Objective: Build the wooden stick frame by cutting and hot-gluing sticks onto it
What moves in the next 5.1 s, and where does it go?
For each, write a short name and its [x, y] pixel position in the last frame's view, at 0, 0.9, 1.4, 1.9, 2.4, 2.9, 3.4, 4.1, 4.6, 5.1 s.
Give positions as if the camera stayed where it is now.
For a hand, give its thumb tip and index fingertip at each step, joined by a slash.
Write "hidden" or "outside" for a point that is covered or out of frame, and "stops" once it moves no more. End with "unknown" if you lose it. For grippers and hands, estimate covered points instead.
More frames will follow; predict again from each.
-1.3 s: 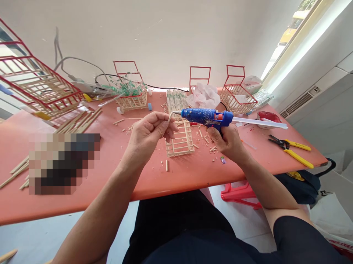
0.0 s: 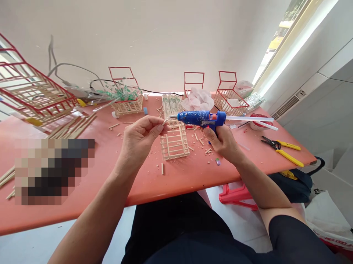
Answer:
left hand: [169, 123]/[166, 125] [167, 122]/[167, 125] [165, 122]/[167, 125] [162, 122]/[166, 125] [161, 123]/[166, 125] [161, 123]/[167, 124] [164, 123]/[166, 124] [162, 122]/[166, 124] [163, 122]/[167, 125] [160, 119]/[163, 121]

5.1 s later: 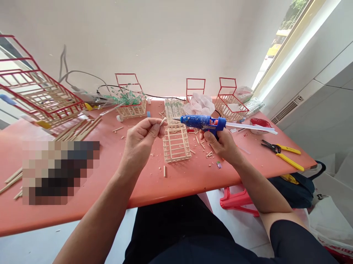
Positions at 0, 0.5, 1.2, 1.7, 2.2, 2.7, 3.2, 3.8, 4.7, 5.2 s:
blue hot glue gun: [205, 123] [203, 123] [207, 117] [205, 121] [202, 120] [201, 121] [204, 110] [202, 121] stops
short wooden stick: [163, 122] [156, 118] [205, 156] [216, 151] [216, 147] [202, 151] [162, 115] [162, 123] [164, 125] [164, 125]
left hand: [164, 123]/[166, 125] [161, 120]/[161, 122] [231, 154]/[221, 158] [229, 154]/[221, 163] [228, 150]/[220, 156] [228, 156]/[216, 151] [168, 121]/[166, 123] [163, 127]/[164, 126] [165, 129]/[165, 127] [165, 129]/[165, 128]
right hand: [202, 132]/[203, 139] [196, 133]/[197, 131] [211, 125]/[208, 111] [209, 128]/[206, 111] [207, 129]/[201, 116] [203, 130]/[199, 120] [205, 121]/[198, 131] [201, 129]/[198, 141] [201, 131]/[200, 141] [200, 132]/[204, 143]

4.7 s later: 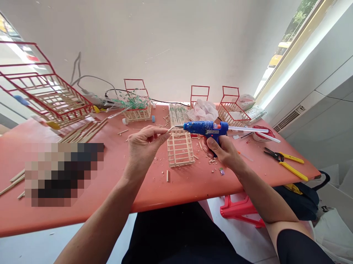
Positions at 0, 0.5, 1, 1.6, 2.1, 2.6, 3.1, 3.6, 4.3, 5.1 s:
left hand: [170, 134]/[170, 132] [170, 134]/[171, 133] [170, 135]/[171, 133] [170, 135]/[171, 134] [170, 134]/[170, 133] [170, 135]/[171, 135] [171, 135]/[172, 134] [172, 136]/[173, 135] [173, 136]/[173, 135] [176, 137]/[174, 137]
right hand: [206, 137]/[204, 147] [205, 138]/[208, 149] [206, 138]/[209, 149] [205, 139]/[210, 150] [205, 139]/[209, 149] [206, 139]/[211, 148] [205, 141]/[213, 150] [206, 139]/[212, 148] [205, 141]/[208, 146] unknown

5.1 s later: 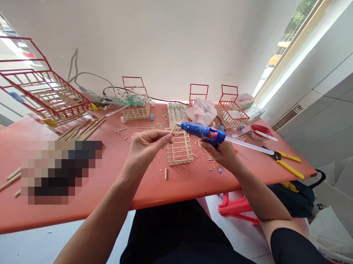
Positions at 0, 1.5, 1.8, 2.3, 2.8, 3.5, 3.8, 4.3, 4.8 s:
blue hot glue gun: hidden [222, 136] [222, 147] stops
short wooden stick: [173, 130] [161, 123] [162, 123] [154, 118] [118, 116] [96, 117] [98, 117] [100, 119] [141, 140]
short wooden stick: hidden hidden hidden hidden [125, 167] hidden hidden hidden [143, 136]
left hand: [175, 135]/[173, 135] [164, 130]/[159, 125] [165, 131]/[160, 126] [158, 125]/[154, 122] [128, 120]/[123, 119] [107, 122]/[101, 121] [107, 123]/[102, 121] [107, 122]/[103, 123] [142, 146]/[143, 144]

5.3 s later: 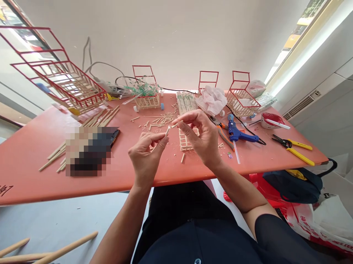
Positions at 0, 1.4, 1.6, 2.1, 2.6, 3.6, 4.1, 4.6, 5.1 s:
short wooden stick: [174, 125] [175, 129] [175, 130] [175, 130] [175, 130] [171, 133] stops
right hand: [178, 117]/[178, 123] [179, 126]/[178, 126] [180, 126]/[178, 127] [179, 127]/[179, 127] [177, 127]/[179, 127] [174, 132]/[171, 132] [172, 134]/[170, 134] [173, 133]/[171, 133] [171, 135]/[169, 134]

